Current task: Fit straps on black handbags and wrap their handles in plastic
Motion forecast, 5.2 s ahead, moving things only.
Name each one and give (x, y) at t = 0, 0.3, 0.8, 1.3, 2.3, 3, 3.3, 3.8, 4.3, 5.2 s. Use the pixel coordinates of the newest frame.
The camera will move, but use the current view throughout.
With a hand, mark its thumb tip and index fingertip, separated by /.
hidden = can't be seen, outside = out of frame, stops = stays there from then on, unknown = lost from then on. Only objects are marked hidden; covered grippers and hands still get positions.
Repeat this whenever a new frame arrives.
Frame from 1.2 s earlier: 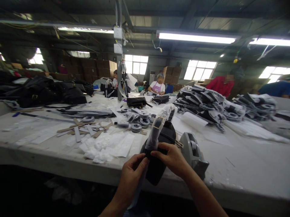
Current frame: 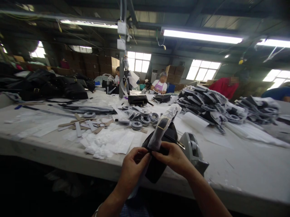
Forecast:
black handbag: (160, 151) (160, 151) (161, 149) (162, 147) (161, 139) (158, 150) (159, 148) (161, 141) (154, 144) (161, 140)
left hand: (151, 154)/(149, 152) (151, 153)/(148, 151) (154, 153)/(150, 151) (153, 152)/(149, 150) (139, 148)/(143, 151) (149, 161)/(151, 163) (150, 160)/(152, 161) (128, 151)/(132, 148) (139, 154)/(139, 144) (133, 147)/(136, 153)
right hand: (153, 152)/(149, 145) (154, 154)/(150, 148) (156, 154)/(152, 149) (156, 152)/(152, 147) (152, 146)/(149, 140) (138, 186)/(135, 185) (161, 162)/(159, 157) (176, 62)/(172, 78) (160, 75)/(170, 88) (144, 155)/(143, 158)

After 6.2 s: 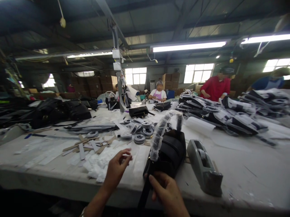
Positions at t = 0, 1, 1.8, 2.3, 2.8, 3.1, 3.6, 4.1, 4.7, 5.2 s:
black handbag: (168, 155) (164, 159) (164, 160) (166, 156) (165, 154) (164, 153) (163, 155) (163, 156) (164, 162) (165, 162)
translucent plastic strip: (131, 166) (119, 216) outside (144, 186) (143, 190) (142, 182) (146, 176) (142, 191) (147, 175) (150, 176)
left hand: (131, 155)/(130, 154) (127, 207)/(122, 208) (128, 207)/(129, 207) (147, 167)/(149, 169) (145, 169)/(147, 170) (144, 168)/(145, 168) (144, 180)/(151, 172) unknown
right hand: (148, 174)/(147, 178) (143, 181)/(142, 181) (141, 179)/(141, 181) (153, 173)/(150, 179) (148, 168)/(148, 174) (146, 164)/(146, 173) (144, 168)/(148, 183) (149, 168)/(151, 184) (197, 164)/(196, 162) (217, 163)/(212, 166)

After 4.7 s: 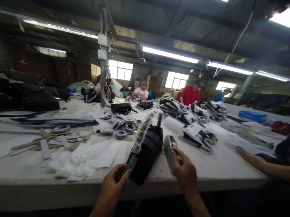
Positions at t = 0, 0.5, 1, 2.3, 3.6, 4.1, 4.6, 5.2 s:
black handbag: (146, 153) (147, 153) (147, 153) (148, 150) (149, 151) (147, 150) (148, 152) (151, 142)
translucent plastic strip: (130, 165) (132, 166) (132, 166) (131, 171) (132, 176) (128, 173) (130, 172) hidden
left hand: (132, 169)/(130, 167) (133, 170)/(130, 167) (133, 170)/(130, 168) (131, 169)/(131, 179) (133, 174)/(131, 186) (130, 177)/(130, 188) unknown
right hand: (171, 152)/(171, 151) (185, 151)/(180, 154) (179, 168)/(179, 169) (133, 170)/(132, 173) (140, 162)/(126, 170) (149, 172)/(142, 171) (161, 174)/(154, 173) (162, 143)/(158, 140)

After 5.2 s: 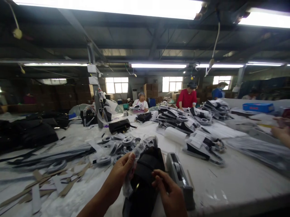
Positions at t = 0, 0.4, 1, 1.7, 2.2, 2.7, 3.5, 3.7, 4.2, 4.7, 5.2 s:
black handbag: (145, 178) (142, 175) (129, 171) (132, 184) hidden hidden (129, 190) (127, 194) (128, 188) (126, 189) (128, 197)
coiled strap wrapped in plastic: hidden hidden hidden (145, 149) (142, 148) (147, 159) (143, 170) (134, 165) (125, 157) (121, 157) (121, 158)
left hand: (137, 154)/(136, 165) (143, 149)/(142, 156) (138, 112)/(140, 119) unknown
right hand: (157, 178)/(154, 172) (159, 153)/(163, 136) (139, 153)/(141, 156) (144, 162)/(142, 165) (143, 153)/(144, 152) (158, 152)/(154, 161) (146, 165)/(145, 176) (139, 156)/(138, 172) (130, 146)/(123, 163) (122, 155)/(118, 161) (125, 156)/(122, 159)

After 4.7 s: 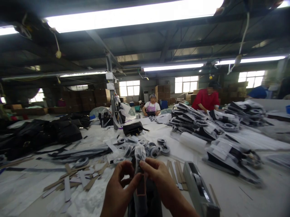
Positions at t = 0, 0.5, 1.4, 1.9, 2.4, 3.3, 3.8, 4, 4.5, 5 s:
black handbag: (144, 196) (146, 204) (158, 180) (154, 177) (152, 179) (153, 190) (152, 191) (151, 193) (149, 190) (148, 192)
coiled strap wrapped in plastic: (140, 164) (139, 164) (145, 157) (143, 161) (143, 159) (150, 162) (148, 162) (147, 162) (148, 160) (149, 160)
brown and white cardboard strip: hidden (168, 168) (168, 168) (170, 161) (166, 160) (140, 153) (120, 162) (111, 164) (123, 166) (126, 162)
left hand: (141, 171)/(134, 165) (140, 167)/(136, 162) (142, 157)/(141, 153) (140, 163)/(139, 160) (140, 161)/(140, 158) (149, 169)/(147, 164) (144, 169)/(137, 154) (146, 171)/(147, 164) (148, 171)/(145, 164) (144, 172)/(145, 168)
right hand: (140, 162)/(137, 167) (143, 162)/(139, 164) (175, 161)/(174, 164) (166, 165)/(168, 164) unknown

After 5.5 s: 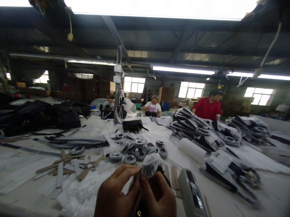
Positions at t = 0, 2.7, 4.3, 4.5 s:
black handbag: (146, 204) (156, 204) (150, 201) (145, 203)
coiled strap wrapped in plastic: (151, 166) (156, 174) (153, 180) (159, 177)
brown and white cardboard strip: (141, 174) (149, 184) (144, 189) (156, 184)
left hand: (139, 176)/(144, 172) (154, 186)/(151, 181) unknown
right hand: (143, 179)/(142, 178) (162, 198)/(162, 210) (151, 195)/(142, 180) (159, 182)/(153, 171)

